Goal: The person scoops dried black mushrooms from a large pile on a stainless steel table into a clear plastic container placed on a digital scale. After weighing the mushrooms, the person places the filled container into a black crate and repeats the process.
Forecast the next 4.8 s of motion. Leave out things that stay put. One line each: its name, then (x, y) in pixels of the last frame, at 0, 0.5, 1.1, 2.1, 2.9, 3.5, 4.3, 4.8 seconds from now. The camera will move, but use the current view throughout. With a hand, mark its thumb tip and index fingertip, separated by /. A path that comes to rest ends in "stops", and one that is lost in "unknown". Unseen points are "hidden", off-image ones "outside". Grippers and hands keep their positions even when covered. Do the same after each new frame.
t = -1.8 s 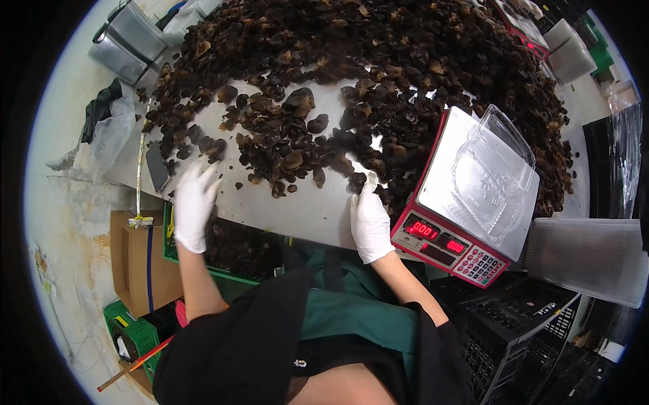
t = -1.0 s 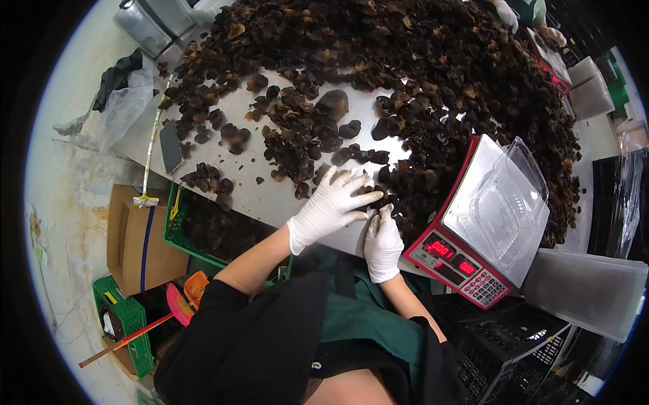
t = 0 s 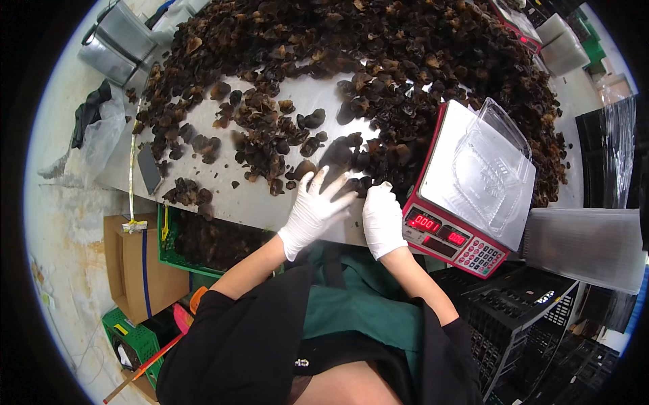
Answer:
clear plastic clamshell container: (490, 170) (490, 170) (479, 168) (472, 165) stops
large dark mushroom piece: (338, 158) (394, 159) (480, 165) (467, 158) stops
left hand: (342, 214)/(351, 192) (361, 167)/(379, 150) (460, 168)/(478, 166) (300, 147)/(296, 125) (295, 182)/(303, 166) (309, 184)/(310, 170) (267, 187)/(270, 169) (255, 146)/(258, 139)
right hand: (374, 199)/(378, 188) (481, 184)/(497, 169) (496, 196)/(499, 192) (347, 205)/(355, 186) (364, 201)/(368, 189) (356, 197)/(355, 186) (460, 193)/(466, 185) (332, 214)/(354, 194)

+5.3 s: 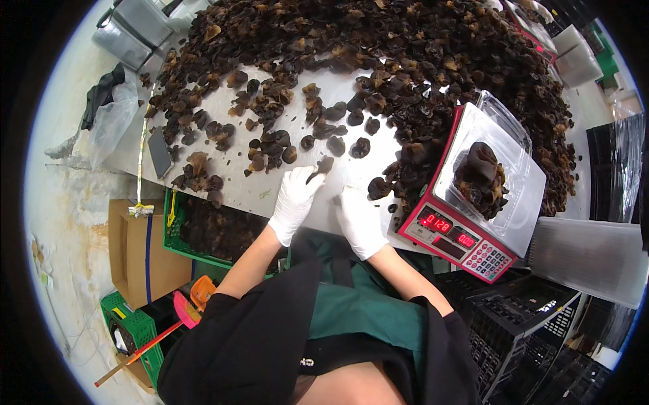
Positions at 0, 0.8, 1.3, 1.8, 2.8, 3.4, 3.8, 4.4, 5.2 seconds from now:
clear plastic clamshell container: (485, 168) (485, 168) (490, 163) (488, 166) (484, 162) (472, 175) (532, 247) (519, 340) hidden
left hand: (316, 185)/(324, 172) (354, 132)/(354, 122) (484, 204)/(507, 181) (445, 144)/(462, 127) (458, 109)/(461, 91) (422, 169)/(426, 149) (447, 214)/(456, 177) (377, 160)/(388, 144) (364, 123)/(366, 113)
right hand: (340, 205)/(344, 196) (514, 209)/(525, 204) (502, 198)/(505, 190) (518, 213)/(521, 208) (514, 195)/(519, 185) (488, 221)/(482, 220) (535, 289)/(545, 267) (508, 344)/(504, 345) unknown

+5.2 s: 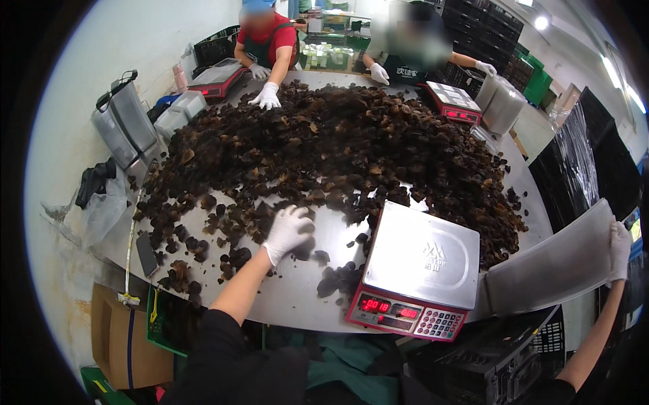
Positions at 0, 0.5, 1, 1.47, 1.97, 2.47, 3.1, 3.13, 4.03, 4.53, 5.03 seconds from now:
clear plastic clamshell container: hidden hidden (564, 163) (424, 245) (424, 244) (424, 244) (424, 244) (424, 244) (424, 244) (426, 244) (412, 238)
handful of black mushrooms: hidden hidden hidden hidden hidden (311, 280) (311, 280) (311, 280) (319, 283) (323, 233) (405, 253)
left hand: (310, 236)/(311, 227) (308, 269)/(315, 258) (294, 215)/(285, 198) (327, 282)/(332, 265) (290, 260)/(294, 248) (304, 270)/(307, 256) (273, 235)/(266, 219) (280, 243)/(274, 228) (329, 303)/(336, 279) (333, 235)/(334, 228) (397, 259)/(411, 234)
right hand: (614, 222)/(610, 227) (619, 229)/(614, 238) (580, 146)/(580, 136) (417, 264)/(420, 260) (312, 310)/(320, 312) (313, 308)/(318, 309) (312, 307)/(319, 309) (312, 307)/(319, 309) (407, 277)/(419, 270) (442, 265)/(444, 263) (432, 259)/(434, 257)

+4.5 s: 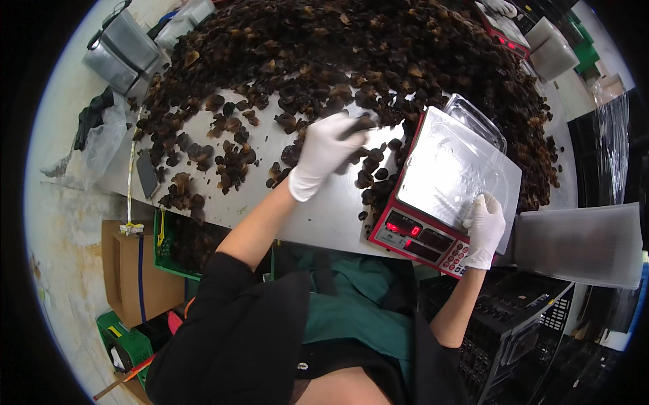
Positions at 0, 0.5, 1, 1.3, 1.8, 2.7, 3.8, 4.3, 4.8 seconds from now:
clear plastic clamshell container: (464, 167) (449, 156) (440, 156) (440, 156) (443, 156) (435, 154) (436, 153) (445, 151) (437, 153)
handful of black mushrooms: (353, 133) (450, 172) (439, 171) (439, 171) (439, 171) (439, 171) (439, 171) hidden hidden
left hand: (364, 137)/(366, 128) (439, 178)/(459, 151) (290, 141)/(290, 138) (294, 147)/(293, 140) (267, 171)/(261, 148) (341, 157)/(340, 151) (366, 172)/(368, 161) (460, 180)/(476, 151) (364, 158)/(374, 149)
right hand: (480, 196)/(481, 194) (473, 186)/(473, 185) (382, 272)/(399, 270) (393, 278)/(399, 273) (475, 182)/(486, 169) (477, 178)/(483, 166) (477, 195)/(483, 187) (476, 192)/(482, 184) (402, 209)/(402, 187)

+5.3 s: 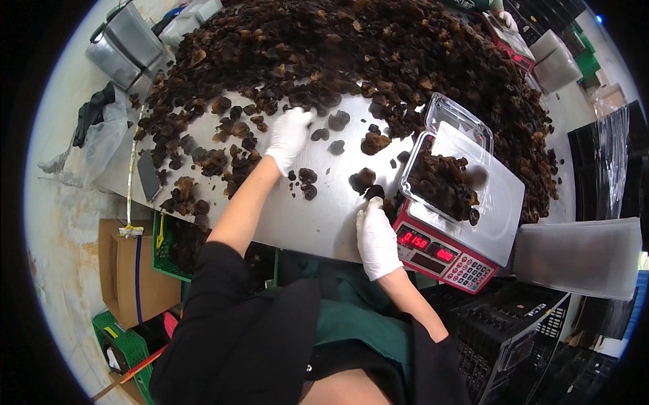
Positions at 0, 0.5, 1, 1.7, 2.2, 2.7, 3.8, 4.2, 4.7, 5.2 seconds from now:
left hand: (302, 124)/(309, 120) (373, 150)/(387, 143) (437, 174)/(452, 160) (434, 156)/(439, 155) (289, 177)/(293, 169) (316, 179)/(330, 173) (238, 217)/(238, 206) (309, 190)/(314, 176) (334, 172)/(341, 162) (341, 171)/(347, 159)
right hand: (363, 213)/(376, 197) (360, 206)/(360, 201) (478, 192)/(487, 179) (473, 204)/(478, 195) (493, 218)/(501, 208) (461, 192)/(476, 185) (474, 218)/(484, 210) (481, 209)/(485, 209) (452, 182)/(448, 174) (465, 181)/(465, 179)

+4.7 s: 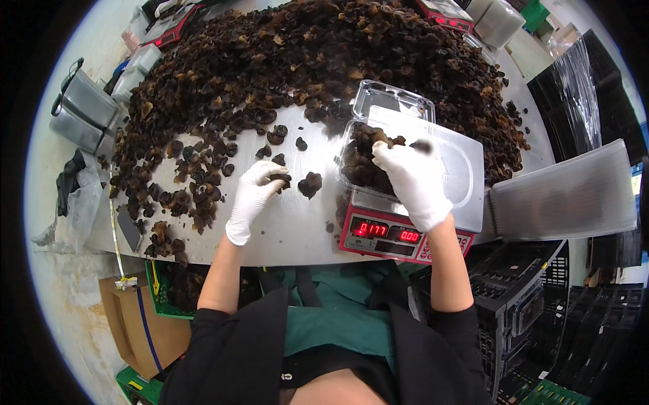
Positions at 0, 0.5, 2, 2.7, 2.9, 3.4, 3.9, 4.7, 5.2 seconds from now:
clear plastic clamshell container: (385, 149) (385, 149) (381, 170) (550, 328) (541, 372) hidden hidden hidden hidden
left hand: (281, 184)/(285, 173) (285, 181)/(288, 169) (334, 183)/(328, 148) (301, 184)/(309, 169) (329, 187)/(337, 180) (327, 178)/(332, 165) (288, 138)/(289, 129) (308, 155)/(311, 130) (270, 186)/(270, 168)
right hand: (389, 162)/(383, 155) (400, 157)/(400, 155) (421, 198)/(411, 199) (546, 350)/(543, 346) (538, 384)/(540, 380) (635, 239)/(636, 238) (624, 173)/(623, 183) (630, 192)/(628, 189) unknown

